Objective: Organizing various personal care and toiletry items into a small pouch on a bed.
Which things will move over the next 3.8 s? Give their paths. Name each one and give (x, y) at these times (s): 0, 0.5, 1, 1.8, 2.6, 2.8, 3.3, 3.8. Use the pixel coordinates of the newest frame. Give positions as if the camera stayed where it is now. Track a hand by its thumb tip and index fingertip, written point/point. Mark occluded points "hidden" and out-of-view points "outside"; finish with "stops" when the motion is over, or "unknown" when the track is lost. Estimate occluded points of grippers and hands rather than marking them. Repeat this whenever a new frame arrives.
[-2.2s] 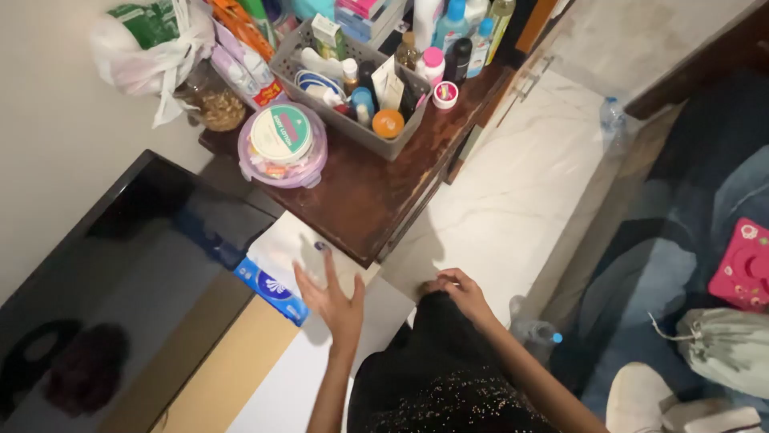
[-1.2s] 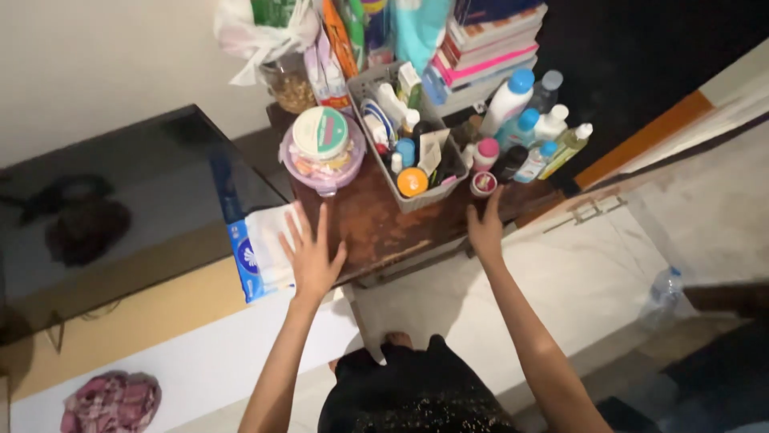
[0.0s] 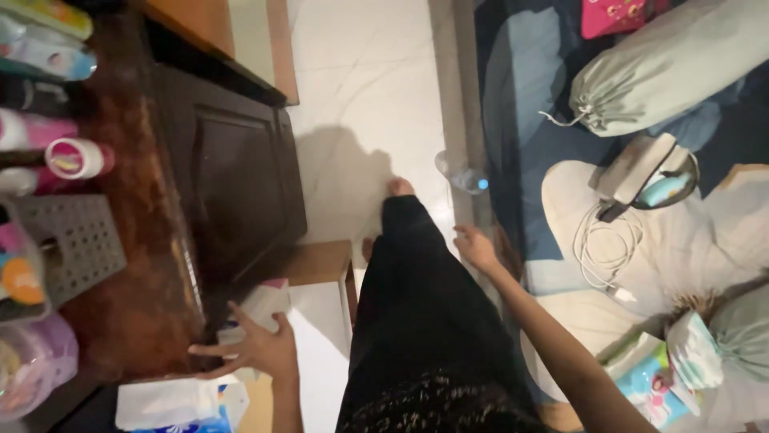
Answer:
clear water bottle with blue cap: (466, 177) (469, 183) (456, 192) (432, 391) (332, 357) (287, 332) (278, 302) (257, 287)
right hand: (453, 240)/(453, 227) (475, 196)/(487, 183) (460, 209)/(466, 188) outside outside outside (255, 430)/(230, 431) outside

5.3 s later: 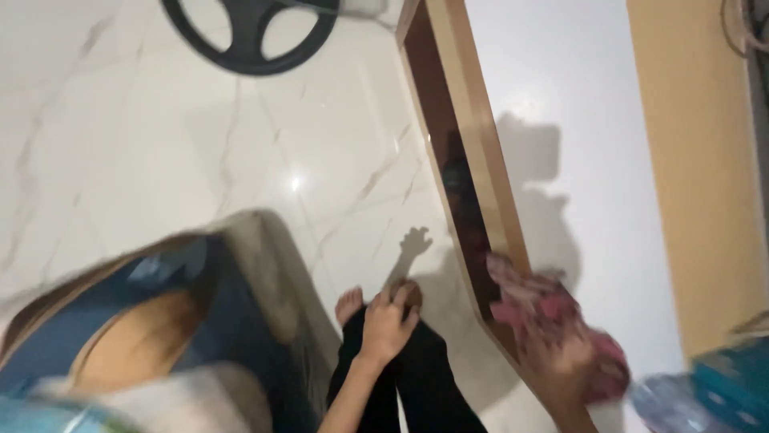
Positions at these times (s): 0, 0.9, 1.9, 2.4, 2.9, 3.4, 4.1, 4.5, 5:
pink plaid cloth: (555, 325) (434, 293) (499, 176) (524, 105) (516, 82) (425, 94) (416, 213) (454, 145) (408, 217)
pair of black sneakers: (457, 180) (453, 214) (291, 173) (289, 161) (290, 162) (289, 148) (301, 184) (327, 193) (414, 116)
left hand: (413, 311)/(410, 284) (441, 228)/(454, 221) (308, 218)/(290, 200) (310, 220)/(296, 205) (311, 219)/(297, 201) (306, 203)/(294, 188) (318, 220)/(304, 207) (334, 222)/(323, 212) (405, 153)/(408, 138)
right hand: (522, 339)/(526, 306) (444, 303)/(448, 286) (491, 160)/(508, 157) (516, 84)/(545, 78) (504, 67)/(532, 54) (405, 121)/(408, 89) (419, 221)/(422, 205) (443, 140)/(450, 122) (394, 236)/(401, 213)

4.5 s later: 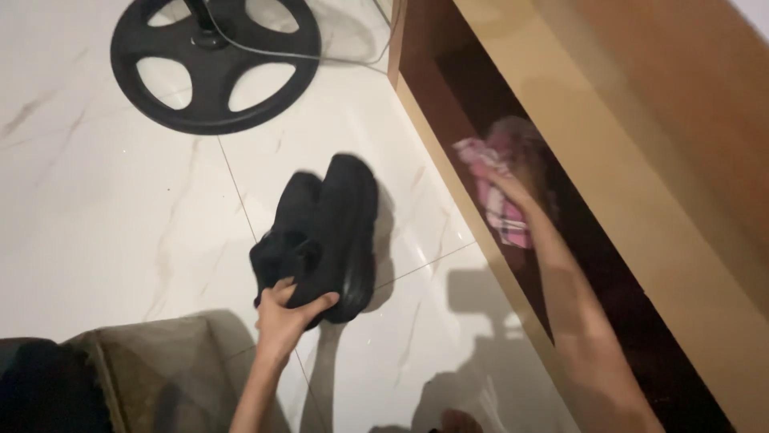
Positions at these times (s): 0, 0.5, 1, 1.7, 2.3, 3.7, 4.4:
pink plaid cloth: (505, 183) (458, 293) (453, 291) (457, 315) (451, 294) outside (569, 255)
pair of black sneakers: (318, 241) (449, 117) (456, 73) (462, 105) (491, 125) hidden hidden
pair of red strap flats: (607, 351) (607, 351) (607, 351) (607, 351) (607, 351) (526, 276) (402, 166)
left hand: (335, 300)/(316, 289) (443, 181)/(442, 159) (474, 112)/(480, 78) (491, 142)/(427, 97) (481, 180)/(457, 120) (454, 295)/(486, 285) (357, 209)/(359, 191)
right hand: (491, 170)/(493, 153) (443, 330)/(447, 290) (423, 326)/(429, 288) (428, 349)/(432, 309) (429, 332)/(432, 294) (742, 404)/outside (563, 276)/(586, 252)

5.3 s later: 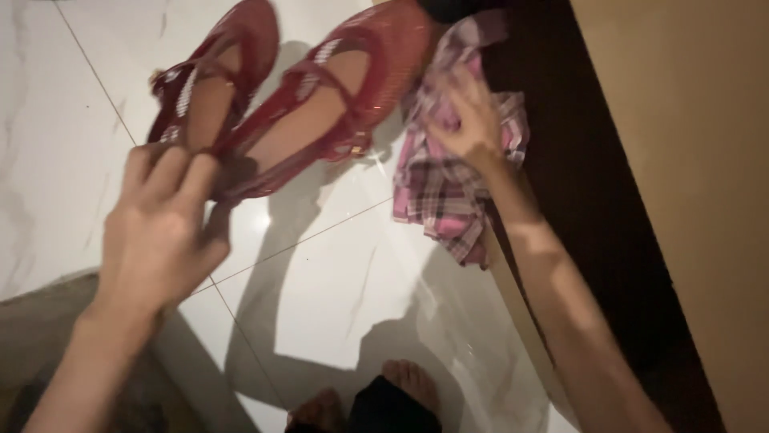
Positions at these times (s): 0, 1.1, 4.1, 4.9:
pink plaid cloth: (454, 150) (492, 271) outside outside
pair of red strap flats: (270, 102) (365, 79) (354, 94) (354, 94)
left hand: (211, 219)/(209, 179) (385, 125)/(388, 118) (176, 351)/(145, 302) unknown
right hand: (434, 117)/(447, 72) (520, 284)/(561, 287) unknown

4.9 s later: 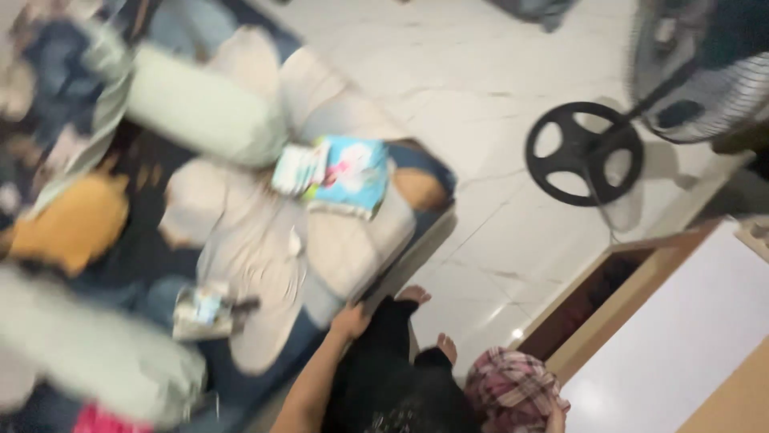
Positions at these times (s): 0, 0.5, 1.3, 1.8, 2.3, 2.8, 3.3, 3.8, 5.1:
pink plaid cloth: (514, 387) hidden hidden hidden hidden hidden hidden hidden (635, 339)
tablet in pink case: (111, 421) (111, 421) (111, 421) (111, 421) (111, 421) (111, 421) (124, 413) (134, 409) outside
left hand: (371, 314)/(365, 302) (406, 346)/(401, 332) (226, 334)/(224, 335) (207, 329)/(188, 329) (174, 432)/(154, 425) (117, 429)/(103, 428) (99, 410)/(80, 414) (107, 403)/(105, 403) outside

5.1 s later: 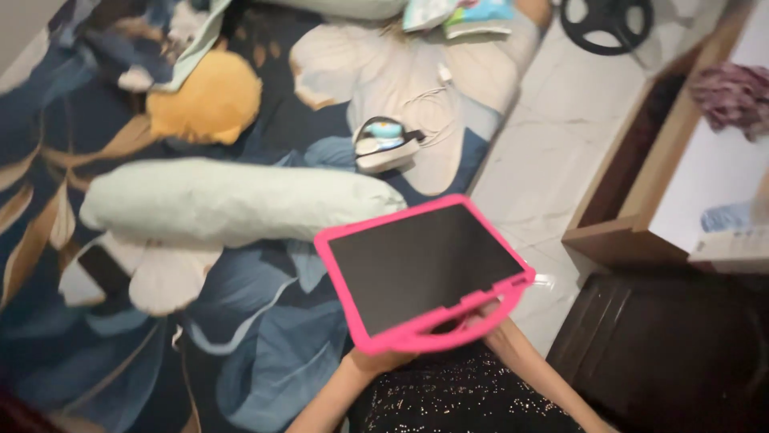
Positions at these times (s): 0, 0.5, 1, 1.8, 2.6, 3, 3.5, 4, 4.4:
tablet in pink case: (423, 272) (550, 256) (621, 260) (692, 74) (726, 12) outside outside outside outside
left hand: (421, 330)/(435, 311) (464, 209)/(471, 201) (664, 193)/(647, 212) (731, 24)/(724, 50) outside/(760, 13) outside outside (718, 48)/(699, 61) (719, 50)/(698, 64)
right hand: (459, 269)/(447, 258) (619, 285)/(614, 268) (673, 269)/(656, 264) (767, 89)/(750, 84) outside outside outside outside outside

